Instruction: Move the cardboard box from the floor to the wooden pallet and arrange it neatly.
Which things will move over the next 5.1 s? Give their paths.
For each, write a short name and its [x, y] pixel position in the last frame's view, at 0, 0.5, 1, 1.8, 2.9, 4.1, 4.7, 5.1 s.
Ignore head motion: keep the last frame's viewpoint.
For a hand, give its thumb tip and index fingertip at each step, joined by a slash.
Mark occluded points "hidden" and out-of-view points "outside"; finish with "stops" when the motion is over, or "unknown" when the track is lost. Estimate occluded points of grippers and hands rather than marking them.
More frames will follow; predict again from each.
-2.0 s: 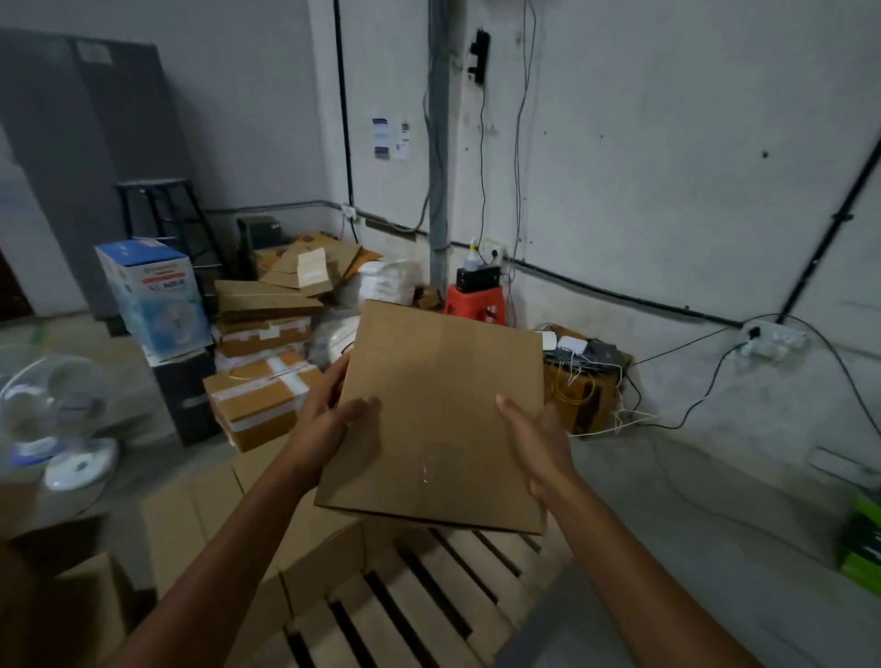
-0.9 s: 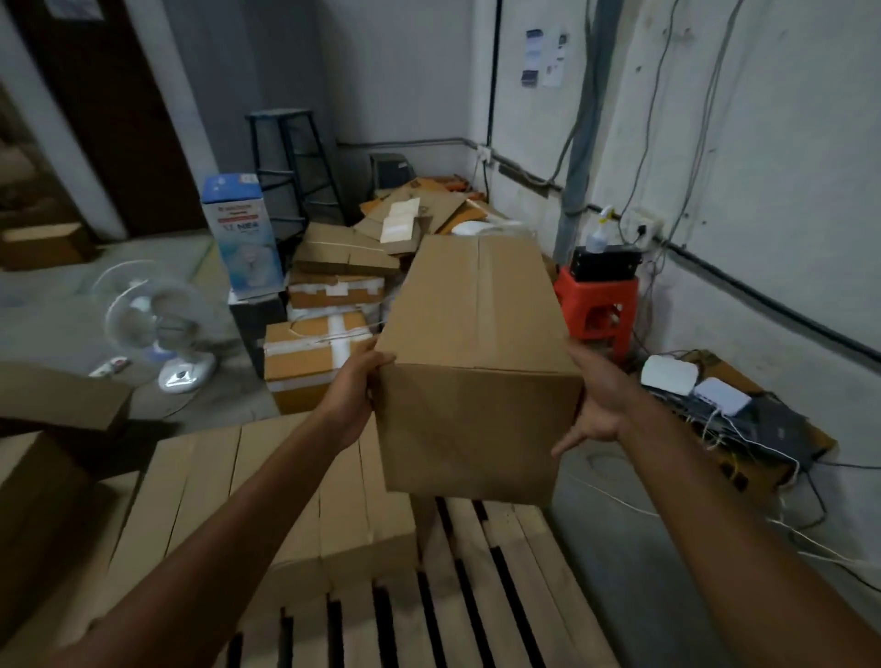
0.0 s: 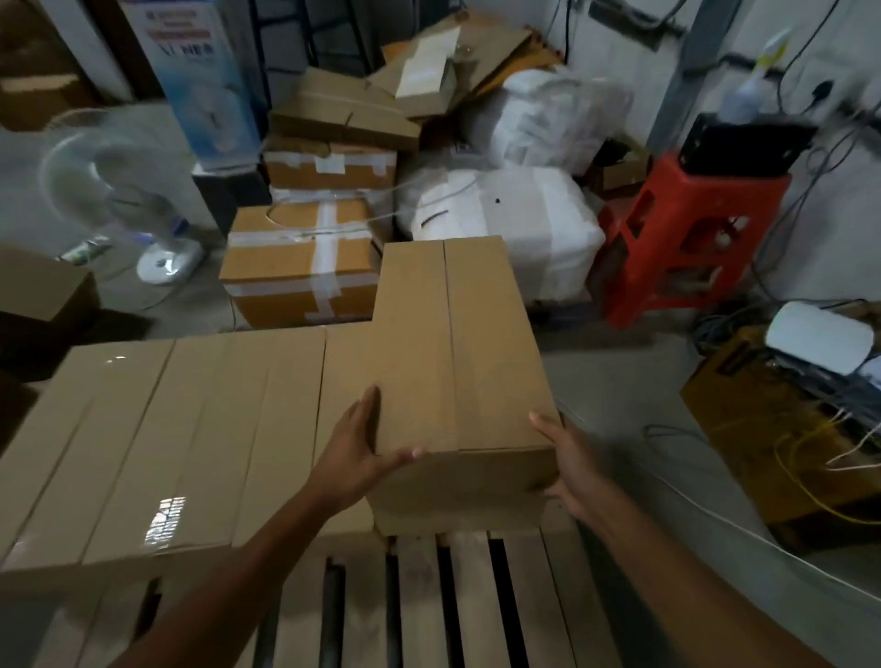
brown cardboard box: [457, 379] [440, 430] stops
left hand: [426, 448]/[371, 382] [406, 519]/[380, 457] [410, 531]/[384, 471] [409, 517]/[388, 479] [408, 476]/[385, 436] unknown
right hand: [527, 414]/[530, 407] [489, 478]/[496, 472] [479, 477]/[504, 466] [474, 490]/[490, 478] [445, 477]/[470, 432] unknown

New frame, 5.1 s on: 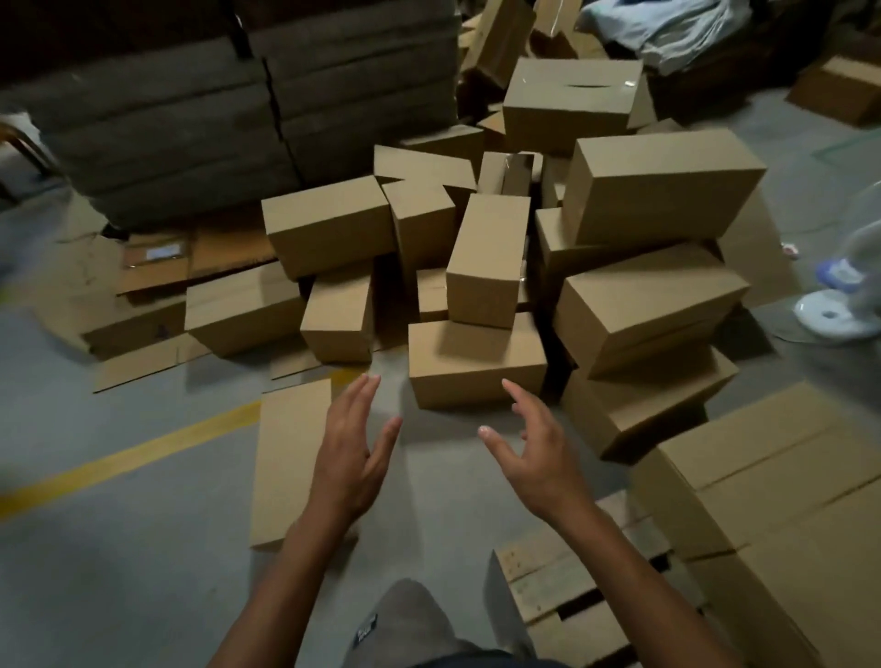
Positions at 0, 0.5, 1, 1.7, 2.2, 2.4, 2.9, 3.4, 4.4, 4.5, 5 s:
brown cardboard box: [489, 256] [489, 256] [489, 256] [491, 248] [478, 239] [465, 252] [443, 239] [540, 269] outside outside outside
left hand: [398, 416]/[376, 375] [410, 303]/[402, 284] [435, 245]/[427, 244] [447, 241]/[452, 264] [435, 200]/[443, 210] [425, 174]/[432, 181] [401, 124]/[407, 134] [479, 90]/[494, 117] unknown
right hand: [482, 425]/[505, 374] [456, 308]/[479, 293] [481, 249]/[502, 251] [516, 262]/[516, 274] [508, 205]/[526, 200] [500, 189]/[515, 184] [465, 168]/[501, 173] [599, 249]/[581, 252] unknown

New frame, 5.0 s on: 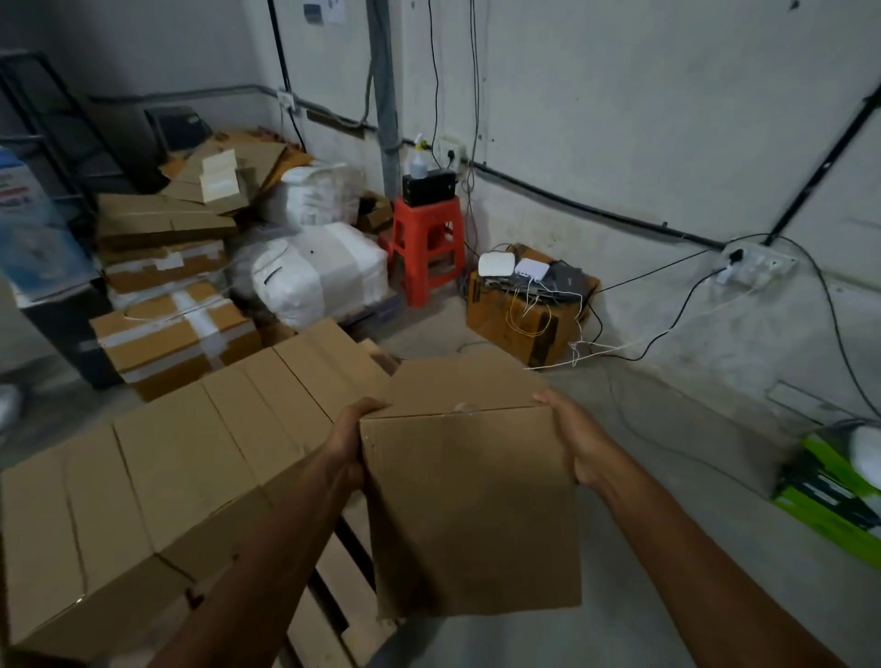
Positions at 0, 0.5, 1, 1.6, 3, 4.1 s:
brown cardboard box: [471, 482] [500, 343] [470, 280] [430, 297] [399, 347] [395, 350]
left hand: [389, 398]/[407, 419] [449, 320]/[451, 331] [440, 274]/[436, 273] [420, 297]/[407, 303] [417, 371]/[396, 376] [410, 371]/[387, 372]
right hand: [531, 392]/[516, 403] [545, 303]/[542, 319] [508, 255]/[511, 267] [460, 283]/[460, 290] [435, 358]/[438, 354] [420, 347]/[429, 347]

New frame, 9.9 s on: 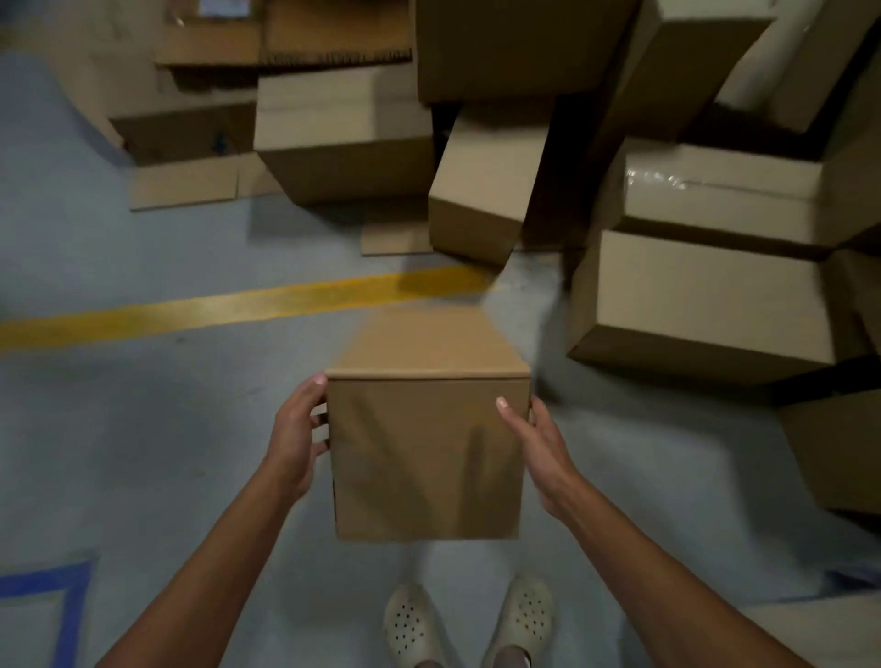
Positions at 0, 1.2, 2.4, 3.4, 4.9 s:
brown cardboard box: [428, 420] [721, 344] hidden outside outside

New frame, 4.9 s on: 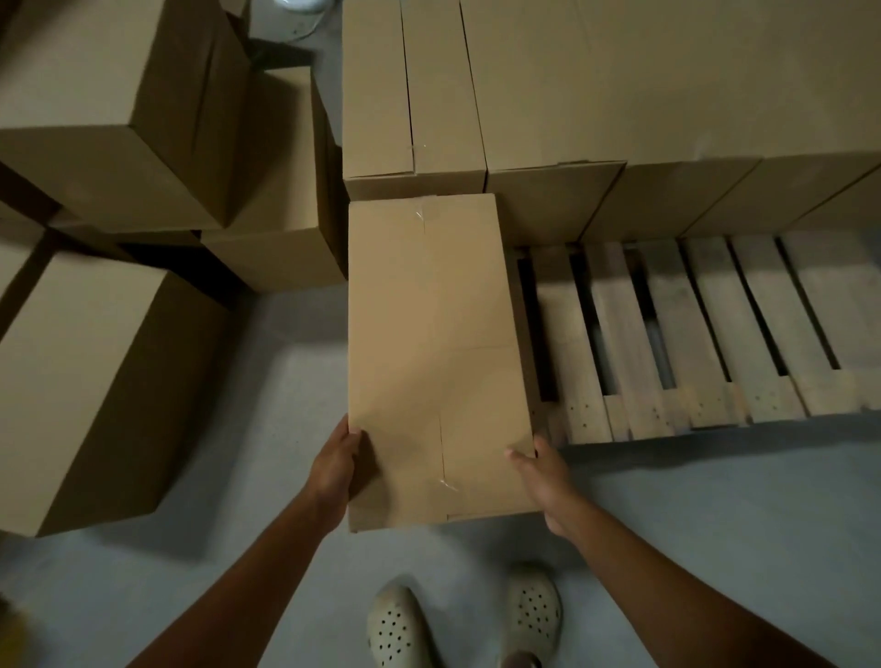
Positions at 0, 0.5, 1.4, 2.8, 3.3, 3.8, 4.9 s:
brown cardboard box: [438, 361] [433, 340] [431, 330] [439, 334] stops
left hand: [352, 424]/[359, 411] [344, 414]/[352, 398] [342, 403]/[355, 389] unknown
right hand: [507, 449]/[511, 441] [502, 426]/[509, 415] [497, 420]/[505, 411] unknown

